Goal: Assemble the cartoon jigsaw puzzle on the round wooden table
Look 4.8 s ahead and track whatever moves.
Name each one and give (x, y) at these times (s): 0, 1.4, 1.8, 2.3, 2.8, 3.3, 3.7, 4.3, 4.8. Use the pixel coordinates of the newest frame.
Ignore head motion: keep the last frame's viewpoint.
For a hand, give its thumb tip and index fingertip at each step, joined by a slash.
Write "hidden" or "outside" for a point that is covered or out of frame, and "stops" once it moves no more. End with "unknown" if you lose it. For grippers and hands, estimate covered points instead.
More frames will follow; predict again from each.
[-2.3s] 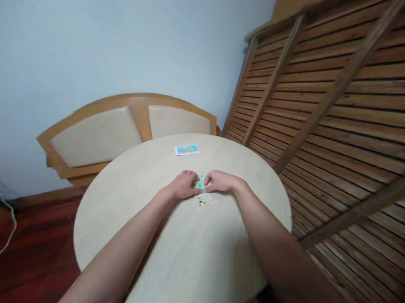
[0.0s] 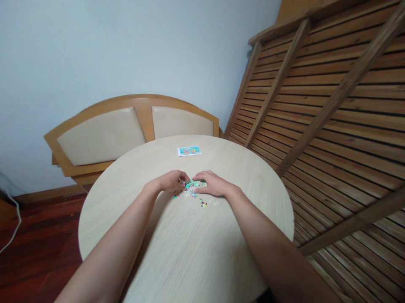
pile of small colorful jigsaw pieces: (192, 189) (185, 183) (147, 167) (150, 162) (146, 164) stops
left hand: (184, 189)/(187, 185) (185, 174)/(184, 167) (137, 156)/(146, 158) (162, 171)/(154, 160) (168, 163)/(167, 159) (196, 181)/(195, 173) stops
right hand: (194, 192)/(191, 180) (177, 206)/(182, 177) (142, 185)/(151, 168) (165, 162)/(163, 157) (200, 174)/(199, 170) (201, 184)/(200, 170) (199, 184)/(198, 171) stops

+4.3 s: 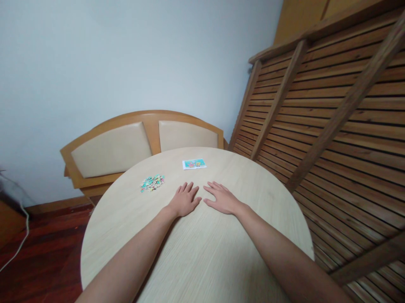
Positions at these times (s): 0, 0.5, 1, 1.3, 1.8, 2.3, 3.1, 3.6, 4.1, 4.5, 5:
pile of small colorful jigsaw pieces: (153, 183) (153, 183) (156, 180) (158, 180) (181, 186) (202, 195) (209, 198) (203, 200) stops
left hand: (200, 198)/(198, 187) (201, 199)/(199, 188) (165, 179)/(155, 172) (166, 179)/(161, 174) (184, 189)/(184, 181) (197, 186)/(200, 180) (202, 194)/(202, 186) (201, 207)/(205, 197) (202, 202)/(204, 201) (202, 200)/(203, 203) (196, 194)/(197, 195)

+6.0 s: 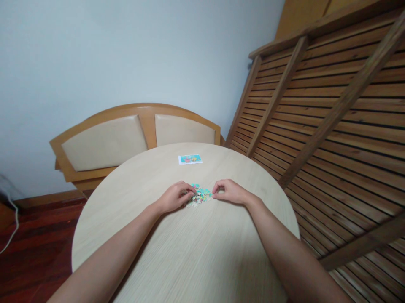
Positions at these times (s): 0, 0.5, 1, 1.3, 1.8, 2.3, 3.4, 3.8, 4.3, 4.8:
left hand: (194, 193)/(196, 194) (203, 210)/(203, 213) (199, 203)/(200, 202) (199, 200)/(200, 202) (194, 199)/(196, 200) (195, 202)/(196, 202) (192, 195)/(192, 196) (177, 185)/(179, 187) (176, 187)/(176, 188) (189, 192)/(190, 190)
right hand: (213, 197)/(213, 196) (212, 202)/(211, 203) (210, 200)/(208, 201) (211, 200)/(210, 202) (208, 202)/(206, 200) (208, 198)/(206, 197) (214, 192)/(211, 192) (216, 189)/(212, 188) (216, 188)/(215, 188) (213, 190)/(211, 190)

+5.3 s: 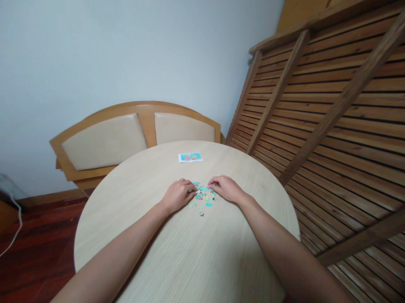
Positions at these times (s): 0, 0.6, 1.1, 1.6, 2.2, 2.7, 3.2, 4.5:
left hand: (196, 193)/(197, 193) (197, 192)/(197, 193) (195, 189)/(195, 191) (180, 180)/(180, 183) (178, 182)/(179, 182) (177, 182)/(178, 182) (183, 185)/(184, 184) (186, 191)/(189, 191)
right hand: (210, 187)/(208, 187) (204, 193)/(203, 193) (210, 182)/(211, 184) (209, 185)/(208, 184) (202, 187)/(198, 182) (203, 188)/(201, 186) (207, 181)/(205, 183) (208, 179)/(207, 180)

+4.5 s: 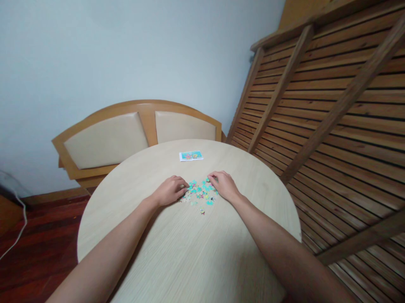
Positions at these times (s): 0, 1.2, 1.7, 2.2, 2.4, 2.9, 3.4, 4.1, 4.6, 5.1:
left hand: (187, 189)/(190, 190) (188, 195)/(189, 195) (186, 187)/(187, 190) (175, 186)/(177, 189) (173, 186)/(175, 189) (187, 191)/(188, 189) (184, 189)/(187, 189) (184, 186)/(185, 188) (178, 187)/(179, 188) (186, 185)/(189, 186)
right hand: (209, 177)/(208, 179) (201, 197)/(200, 194) (207, 184)/(207, 186) (224, 177)/(223, 179) (224, 177)/(224, 179) (195, 197)/(187, 189) (194, 198)/(187, 188) (201, 192)/(195, 186) (202, 188)/(198, 187) (203, 186)/(199, 186)

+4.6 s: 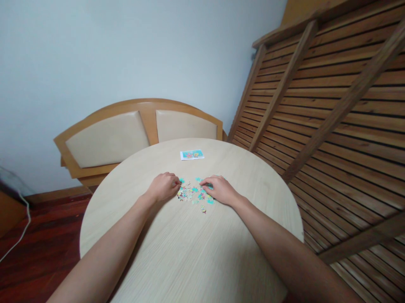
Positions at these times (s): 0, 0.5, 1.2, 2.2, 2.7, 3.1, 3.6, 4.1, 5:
left hand: (179, 185)/(180, 187) (188, 183)/(190, 185) (189, 182)/(192, 180) (191, 187)/(191, 187) (190, 191)/(189, 193) (174, 186)/(175, 188) (169, 184)/(171, 185) (181, 193)/(181, 194) (179, 193)/(179, 194)
right hand: (204, 187)/(199, 186) (205, 185)/(200, 185) (195, 194)/(189, 193) (199, 189)/(195, 183) (198, 193)/(193, 187) (190, 203)/(189, 201) (193, 200)/(191, 202) (191, 207)/(181, 203) (191, 213)/(183, 207)

